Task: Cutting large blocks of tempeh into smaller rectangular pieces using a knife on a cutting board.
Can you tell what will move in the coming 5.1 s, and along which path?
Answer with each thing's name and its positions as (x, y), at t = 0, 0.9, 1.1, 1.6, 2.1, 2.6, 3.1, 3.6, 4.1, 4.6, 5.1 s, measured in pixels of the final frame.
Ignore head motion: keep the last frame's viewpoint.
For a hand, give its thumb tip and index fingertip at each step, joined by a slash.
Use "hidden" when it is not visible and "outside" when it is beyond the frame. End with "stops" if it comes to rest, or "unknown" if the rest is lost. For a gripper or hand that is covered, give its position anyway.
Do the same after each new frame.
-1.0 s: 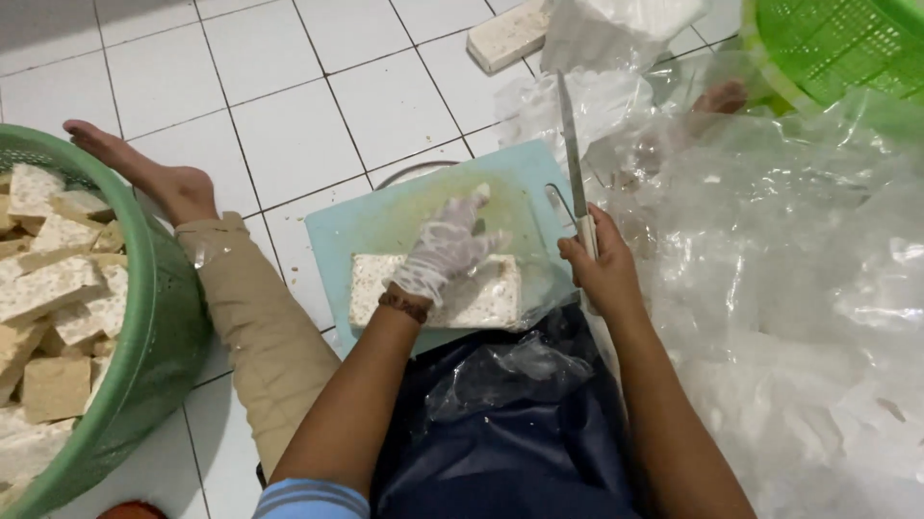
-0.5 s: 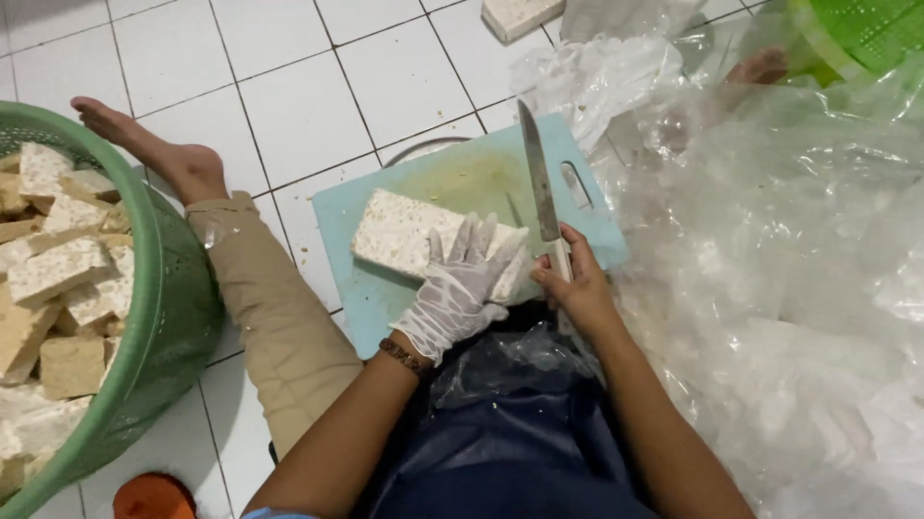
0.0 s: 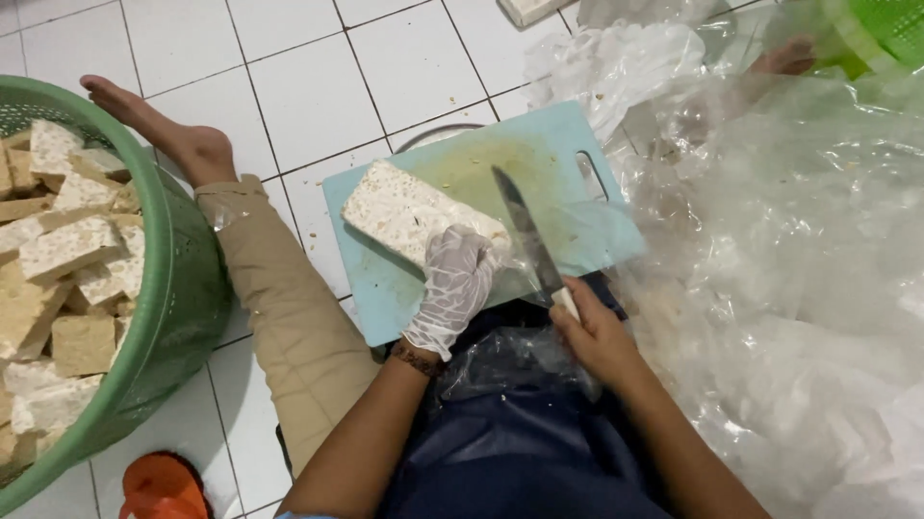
kitchen knife with white handle: (536, 248) (557, 158) (565, 163) (533, 128) (449, 56) (421, 120) (813, 74) (666, 146) (527, 213) (516, 215) (512, 209)
large white tempeh block: (423, 221) (430, 219) (436, 223) (411, 200) (362, 144) (365, 119) (137, 38) (450, 187) (484, 212) stops
clear plastic wrapper: (505, 252) (481, 237) (490, 244) (466, 224) (387, 166) (399, 171) (657, 173) hidden hidden hidden hidden
left hand: (500, 255)/(488, 253) (439, 226)/(447, 229) (442, 237)/(450, 235) (465, 260)/(456, 261) (367, 199)/(347, 211) (384, 102)/(342, 85) outside (553, 181)/(532, 147) (483, 263)/(440, 186) (483, 260)/(433, 182) (419, 243)/(393, 202)
right hand: (555, 307)/(557, 274) (548, 225)/(559, 187) (555, 222)/(575, 192) (530, 208)/(539, 143) (436, 130)/(453, 69) (429, 179)/(434, 134) (789, 145)/(810, 110) (869, 171)/(906, 122) (545, 288)/(547, 235) (541, 290)/(540, 241) (532, 284)/(528, 232)

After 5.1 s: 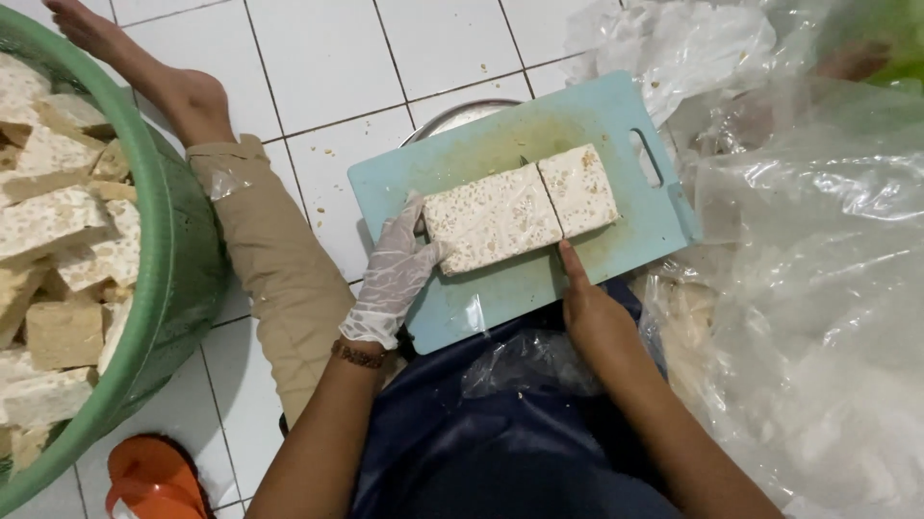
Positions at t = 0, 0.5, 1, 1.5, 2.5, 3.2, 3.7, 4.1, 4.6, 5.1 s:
kitchen knife with white handle: (554, 213) (500, 222) (493, 223) (505, 242) (485, 233) (443, 253) (453, 260) (478, 298) (537, 234) (512, 236)
large white tempeh block: (517, 211) (493, 217) (460, 227) (466, 238) (459, 225) (440, 237) (442, 239) (395, 253) hidden hidden
cut tempeh piece: (579, 190) (579, 190) (579, 190) (586, 203) (610, 179) stops
cut tempeh piece: hidden hidden (520, 213) (529, 221) (557, 206) stops
small cut tempeh piece: hidden hidden hidden hidden (494, 209) (494, 209) (494, 209) (494, 209) (494, 209) (469, 218)
left hand: (450, 245)/(420, 193) (452, 238)/(422, 191) (503, 254)/(428, 191) (522, 266)/(436, 204) (494, 262)/(442, 180) (465, 274)/(392, 205) (442, 276)/(414, 193) (359, 251)/(360, 241) (496, 271)/(432, 145) (458, 225)/(446, 187)
right hand: (570, 298)/(569, 240) (524, 316)/(526, 256) (515, 314)/(512, 257) (522, 321)/(524, 264) (517, 307)/(503, 250) (493, 330)/(479, 274) (493, 329)/(476, 269) (539, 366)/(514, 298) (571, 319)/(572, 252) (541, 320)/(542, 258)

